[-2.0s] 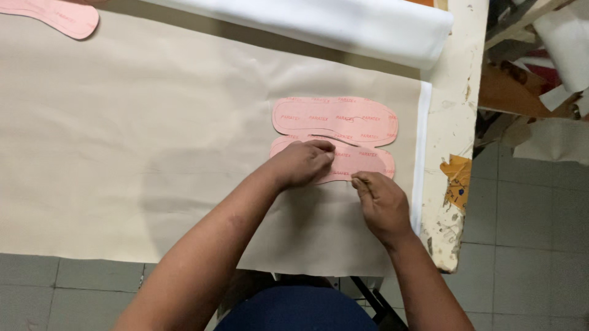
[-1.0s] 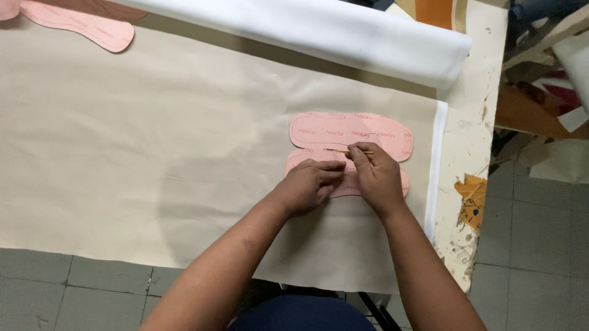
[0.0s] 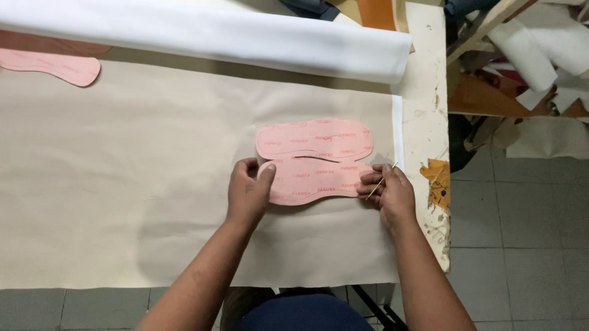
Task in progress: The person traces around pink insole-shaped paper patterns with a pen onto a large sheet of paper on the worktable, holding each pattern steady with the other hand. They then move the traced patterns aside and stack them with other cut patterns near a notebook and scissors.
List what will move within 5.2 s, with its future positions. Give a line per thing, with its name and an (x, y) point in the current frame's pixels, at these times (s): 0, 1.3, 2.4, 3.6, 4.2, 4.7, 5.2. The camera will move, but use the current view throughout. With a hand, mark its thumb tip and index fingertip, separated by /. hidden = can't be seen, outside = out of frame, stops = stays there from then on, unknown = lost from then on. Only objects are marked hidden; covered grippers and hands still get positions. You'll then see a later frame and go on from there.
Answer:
pink printed double-insole pattern: (316, 161) (248, 174) (209, 181) (98, 182) (96, 180) outside outside
thin yellow pen: (381, 182) (404, 169) (321, 185) (283, 187) (281, 192) (167, 162) (162, 142)
left hand: (272, 171)/(259, 162) (202, 193)/(188, 183) (148, 202)/(145, 195) (41, 217)/(35, 217) (34, 215)/(32, 214) outside outside
right hand: (387, 167)/(374, 169) (396, 163)/(388, 165) (313, 180)/(307, 175) (276, 178)/(272, 176) (273, 186)/(268, 188) (157, 157)/(156, 153) (155, 135)/(154, 134)

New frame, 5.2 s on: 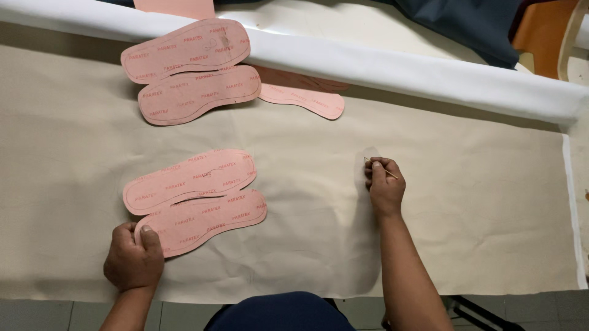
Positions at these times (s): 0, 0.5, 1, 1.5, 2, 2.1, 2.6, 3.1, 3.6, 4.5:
pink printed double-insole pattern: (196, 200) (196, 199) (197, 200) (147, 203) (60, 180) (61, 181) (59, 180) (58, 180) outside outside
thin yellow pen: (384, 170) (389, 206) (382, 212) (314, 201) (276, 163) (276, 164) (283, 203) (279, 207) (184, 166) (160, 181)
left hand: (147, 228)/(134, 229) (143, 230)/(129, 231) (141, 230)/(127, 232) (86, 230)/(86, 231) (17, 208)/(9, 211) (20, 209)/(14, 211) (24, 209)/(17, 210) (20, 208)/(16, 211) outside outside
right hand: (378, 164)/(372, 162) (383, 200)/(376, 199) (375, 207)/(368, 207) (310, 198)/(303, 194) (269, 160)/(266, 155) (270, 160)/(267, 157) (277, 197)/(272, 194) (276, 203)/(271, 202) (179, 165)/(175, 160) (153, 178)/(149, 179)

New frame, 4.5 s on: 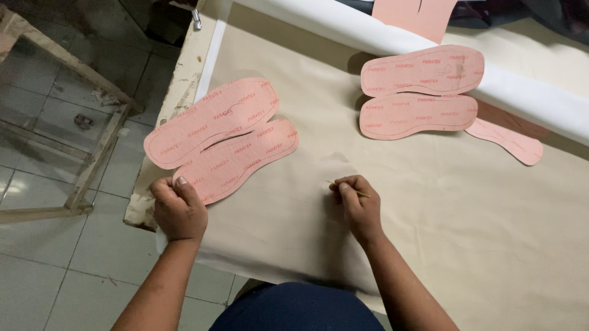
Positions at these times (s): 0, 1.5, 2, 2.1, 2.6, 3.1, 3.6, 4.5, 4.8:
pink printed double-insole pattern: (224, 140) (342, 21) outside outside outside stops
large beige sheet with white rolled end: (460, 221) (460, 221) (460, 221) (460, 221) (460, 221) (440, 208) (433, 221) (437, 225) (437, 225)
left hand: (183, 179)/(174, 183) (291, 91)/(292, 83) (364, 23)/(363, 15) (400, 10)/outside (373, 63)/(371, 50) (298, 210)/(288, 180) (297, 236)/(288, 203) (302, 239)/(292, 217) (341, 177)/(328, 157)
right hand: (344, 186)/(336, 184) (430, 265)/(421, 259) unknown

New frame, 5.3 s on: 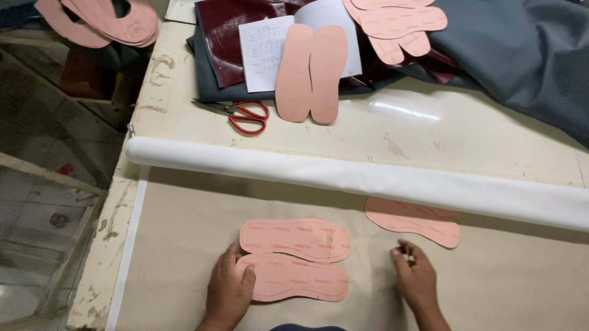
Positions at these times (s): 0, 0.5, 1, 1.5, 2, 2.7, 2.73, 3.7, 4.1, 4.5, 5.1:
pink double-insole pattern with a smudge: (294, 259) (293, 254) (293, 254) (293, 254) (293, 254) (293, 254) (293, 254) (293, 254) (294, 256) (360, 224) (338, 226)
small pink printed double-insole pattern: (412, 217) (412, 217) (412, 217) (412, 217) (412, 217) (412, 217) (411, 210) (377, 120) stops
plain pink double-insole pattern: (311, 74) (311, 74) (311, 74) (308, 71) (346, 101) (337, 82) stops
red-handled scissors: (236, 113) (236, 111) (227, 123) (278, 152) (275, 107) (299, 115) stops
thin yellow pen: hidden (417, 214) (419, 180) (339, 100) (374, 138) (450, 211) (455, 222) (430, 187) (358, 262) (409, 280) hidden
large beige sheet with white rolled end: (377, 267) (363, 242) (361, 226) (352, 209) (348, 197) (368, 216) (368, 216) (368, 216) (368, 216) (368, 216) (359, 228)
left hand: (251, 263)/(238, 240) (242, 127)/(224, 117) (221, 130)/(220, 134) (276, 166)/(273, 158) (278, 122)/(273, 104) (296, 127)/(287, 121) (296, 130)/(288, 122) (248, 293)/(234, 260) (247, 288)/(237, 256) (157, 263)/(133, 240) (139, 254)/(146, 240)
right hand: (394, 251)/(398, 242) (401, 218)/(418, 199) (405, 180)/(423, 160) (327, 102)/(330, 101) (362, 139)/(359, 141) (428, 203)/(445, 202) (430, 214)/(452, 214) (414, 189)/(412, 189) (347, 267)/(347, 267) (398, 267)/(400, 268) (370, 272)/(373, 273)

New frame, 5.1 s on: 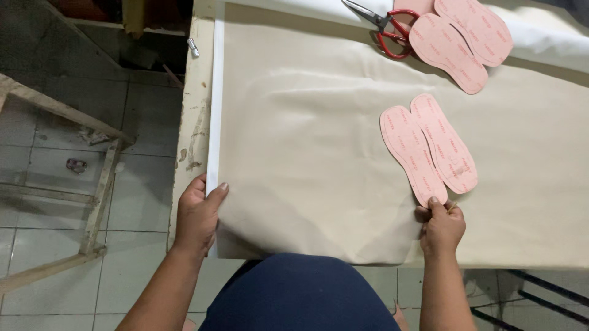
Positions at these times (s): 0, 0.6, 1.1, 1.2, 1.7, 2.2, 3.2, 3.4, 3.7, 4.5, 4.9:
pink double-insole pattern with a smudge: (429, 151) (337, 148) (290, 136) stops
large beige sheet with white rolled end: (451, 152) (432, 151) (419, 151) stops
left hand: (225, 184)/(223, 171) (227, 184)/(216, 160) (243, 171)/(231, 149) (243, 171)/(231, 149) (239, 169)/(231, 147) (239, 172)/(231, 152) (253, 160)/(262, 145) (262, 147)/(264, 131) (256, 152)/(261, 139) (318, 185)/(316, 168) (318, 180)/(317, 164)
right hand: (435, 198)/(436, 199) (381, 184)/(385, 173) (346, 160)/(352, 154) (346, 161)/(351, 154) (343, 163)/(348, 152) (346, 165)/(349, 150) (341, 167)/(341, 151) (341, 167)/(344, 150) (341, 167)/(348, 153) (272, 164)/(273, 161) (261, 172)/(258, 171)

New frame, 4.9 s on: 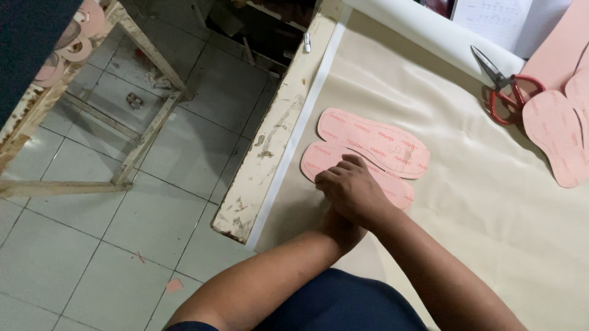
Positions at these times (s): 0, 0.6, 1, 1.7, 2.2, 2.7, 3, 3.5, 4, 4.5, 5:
pink double-insole pattern with a smudge: (364, 159) (366, 159) (363, 161) (361, 161) (361, 160) (363, 162) (363, 162) (362, 158) (363, 159) (365, 162) (389, 176)
thin yellow pen: hidden hidden (347, 104) (432, 180) (417, 209) (329, 191) (341, 177) (360, 155) (357, 156) (426, 192) hidden
left hand: (368, 210)/(371, 194) (355, 197)/(360, 178) (347, 192)/(370, 162) (344, 189)/(378, 161) (340, 172)/(375, 162) (332, 179)/(370, 153) (336, 179)/(370, 138) (343, 180)/(367, 129) (346, 180)/(367, 129) (347, 180)/(368, 128) (347, 207)/(349, 173)
right hand: (324, 185)/(321, 184) (333, 138)/(335, 138) (346, 106)/(345, 107) (429, 180)/(430, 177) (417, 213)/(417, 207) (335, 200)/(334, 192) (324, 197)/(320, 189) (367, 160)/(365, 155) (367, 164)/(365, 158) (425, 189)/(416, 189) (430, 218)/(430, 222)

